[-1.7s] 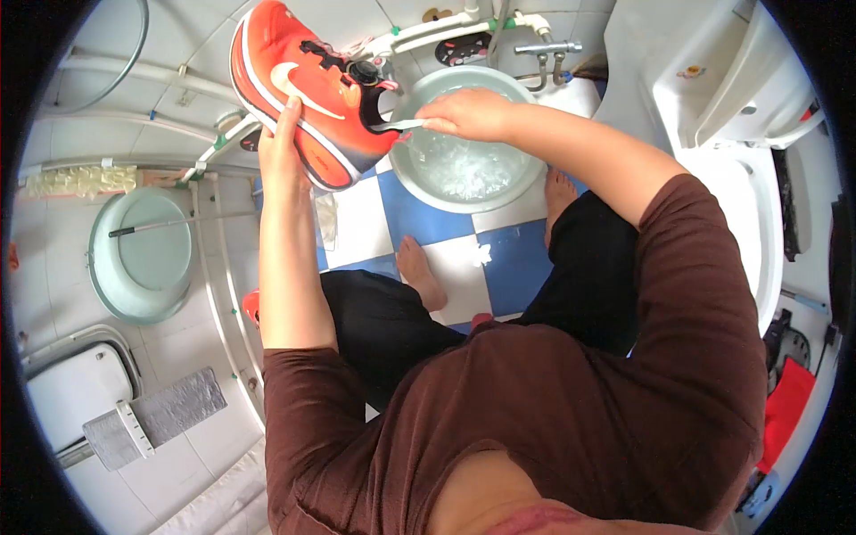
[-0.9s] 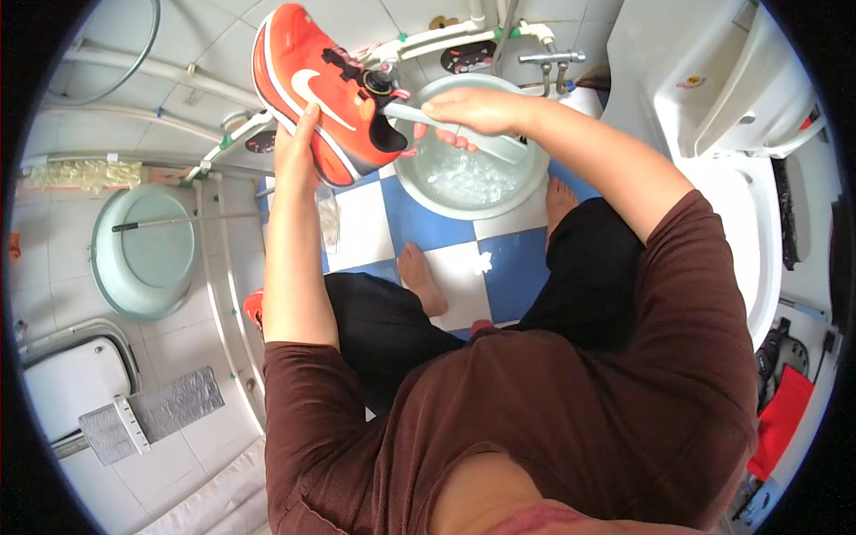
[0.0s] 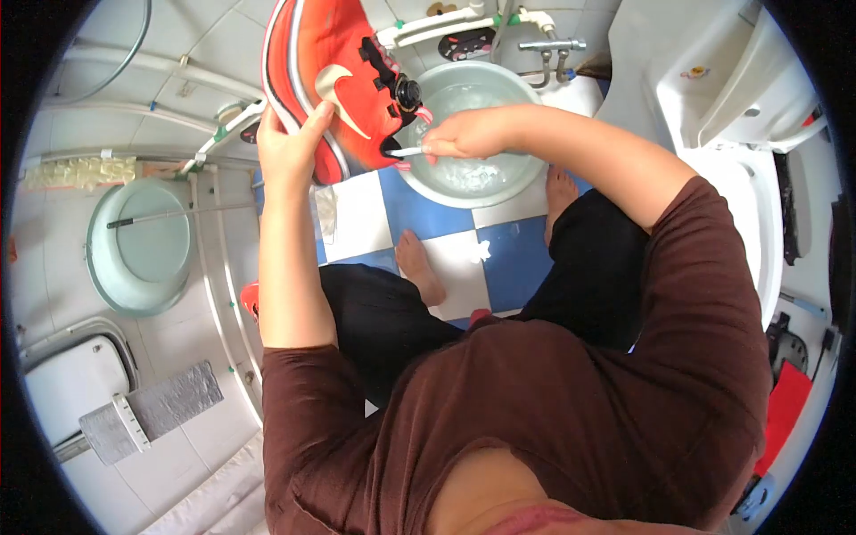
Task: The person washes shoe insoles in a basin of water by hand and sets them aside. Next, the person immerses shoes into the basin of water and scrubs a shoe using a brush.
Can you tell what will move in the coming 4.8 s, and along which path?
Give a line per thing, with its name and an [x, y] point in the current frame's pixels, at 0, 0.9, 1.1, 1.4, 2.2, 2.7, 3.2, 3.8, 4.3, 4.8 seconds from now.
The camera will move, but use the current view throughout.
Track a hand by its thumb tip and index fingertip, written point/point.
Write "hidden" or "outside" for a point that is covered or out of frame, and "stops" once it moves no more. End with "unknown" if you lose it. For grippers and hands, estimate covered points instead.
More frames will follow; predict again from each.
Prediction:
orange sneaker with white swoosh: [340, 88] [312, 95] [313, 87] [319, 77] [323, 83] [327, 99] [312, 78] [335, 80] [329, 97] [323, 74]
pale green long-handled scrub brush: [420, 150] [431, 100] [444, 115] [452, 133] [422, 124] [432, 87] [450, 135] [426, 127] [438, 83] [462, 142]
left hand: [326, 102]/[304, 83] [287, 99]/[294, 90] [290, 98]/[294, 85] [304, 93]/[299, 76] [297, 88]/[304, 79] [294, 91]/[312, 82] [291, 97]/[289, 77] [313, 80]/[312, 74] [293, 91]/[312, 83] [304, 89]/[302, 73]
right hand: [427, 149]/[436, 160] [434, 101]/[438, 104] [419, 96]/[423, 123] [410, 121]/[421, 152] [433, 129]/[437, 123] [438, 95]/[445, 91] [421, 119]/[433, 152] [434, 133]/[445, 130] [447, 92]/[453, 86] [418, 125]/[429, 161]

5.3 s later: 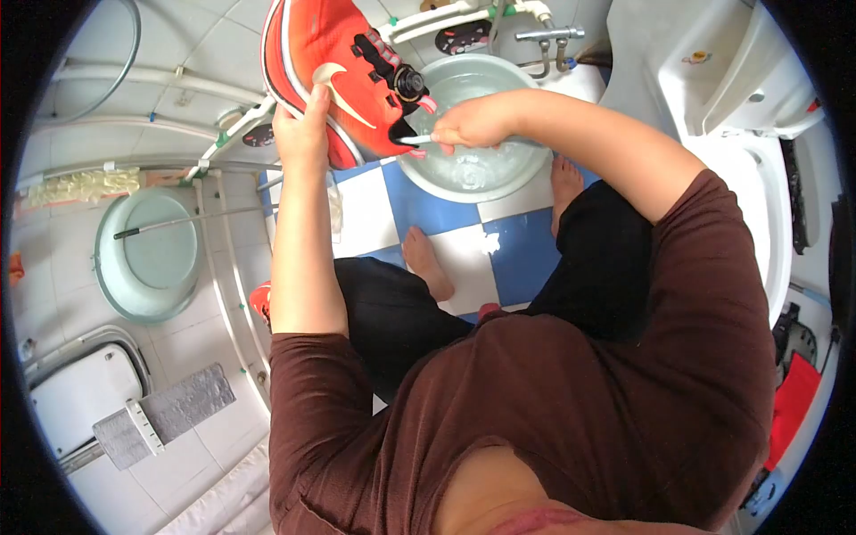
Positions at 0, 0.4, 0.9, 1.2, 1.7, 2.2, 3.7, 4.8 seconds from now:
orange sneaker with white swoosh: [340, 80] [322, 84] [313, 99] [317, 85] [325, 86] [319, 97] [329, 90] [294, 78]
pale green long-handled scrub brush: [427, 139] [422, 111] [426, 100] [457, 125] [453, 157] [423, 128] [400, 102] [380, 135]
left hand: [317, 85]/[310, 78] [290, 88]/[303, 83] [276, 96]/[299, 88] [287, 96]/[298, 85] [307, 91]/[301, 80] [286, 96]/[305, 93] [288, 95]/[317, 78] [267, 99]/[281, 74]
right hand: [434, 140]/[455, 153] [434, 116]/[442, 109] [433, 106]/[439, 107] [415, 104]/[420, 132] [422, 156]/[440, 178] [434, 132]/[440, 124] [398, 108]/[410, 109] [421, 143]/[395, 142]

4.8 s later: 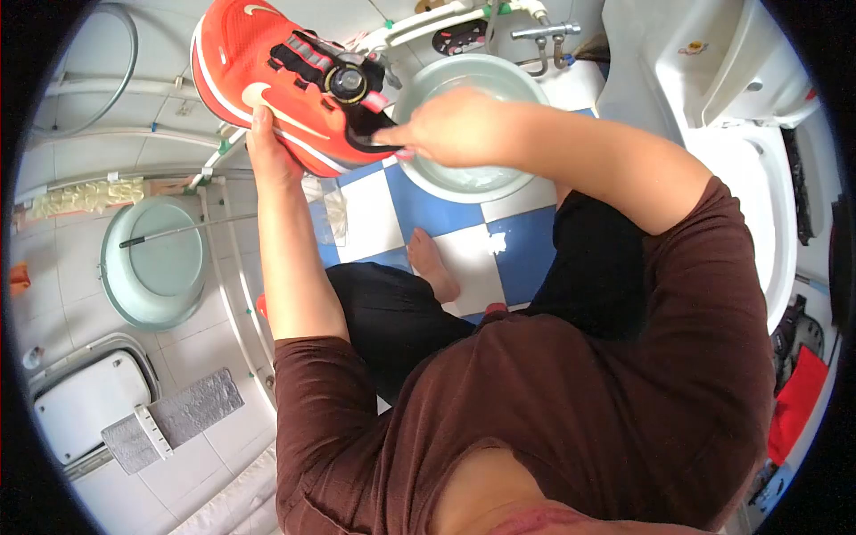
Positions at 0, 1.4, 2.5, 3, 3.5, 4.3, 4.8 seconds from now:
orange sneaker with white swoosh: [289, 86] [326, 111] [341, 84] [316, 97] [317, 91] [334, 102] [333, 85]
pale green long-handled scrub brush: [376, 139] [426, 90] [422, 149] [411, 97] [438, 131] [430, 86] [453, 135]
left hand: [263, 107]/[277, 82] [283, 105]/[305, 91] [348, 124]/[320, 95] [308, 123]/[317, 102] [315, 121]/[311, 102] [318, 117]/[334, 101] [335, 115]/[325, 92]
right hand: [417, 145]/[391, 145] [429, 98]/[440, 92] [427, 152]/[444, 157] [426, 103]/[437, 95] [428, 127]/[441, 145] [438, 93]/[444, 89] [397, 105]/[401, 139]

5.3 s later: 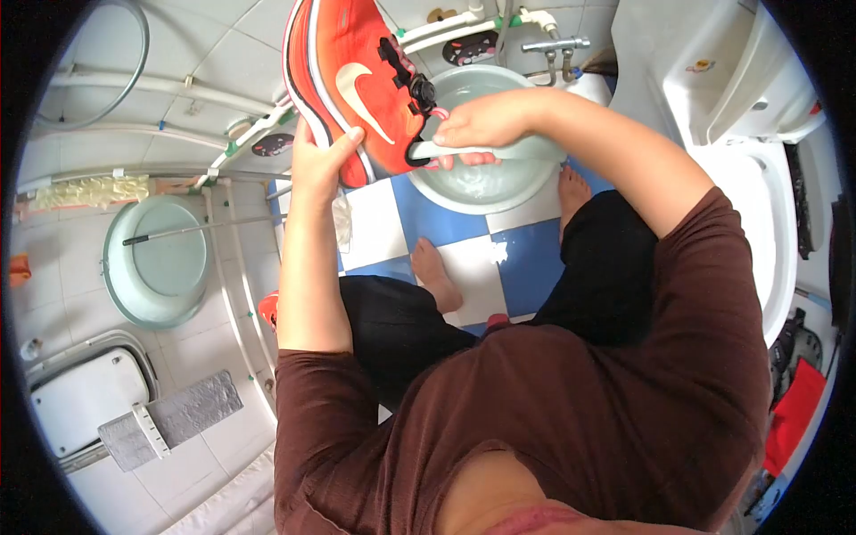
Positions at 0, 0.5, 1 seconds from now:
orange sneaker with white swoosh: [356, 88] [343, 96] [332, 125]
pale green long-handled scrub brush: [468, 148] [432, 145] [419, 119]
left hand: [352, 129]/[328, 97] [343, 128]/[327, 103] [316, 150]/[327, 128]
right hand: [435, 145]/[452, 166] [438, 150]/[447, 148] [434, 123]/[438, 114]

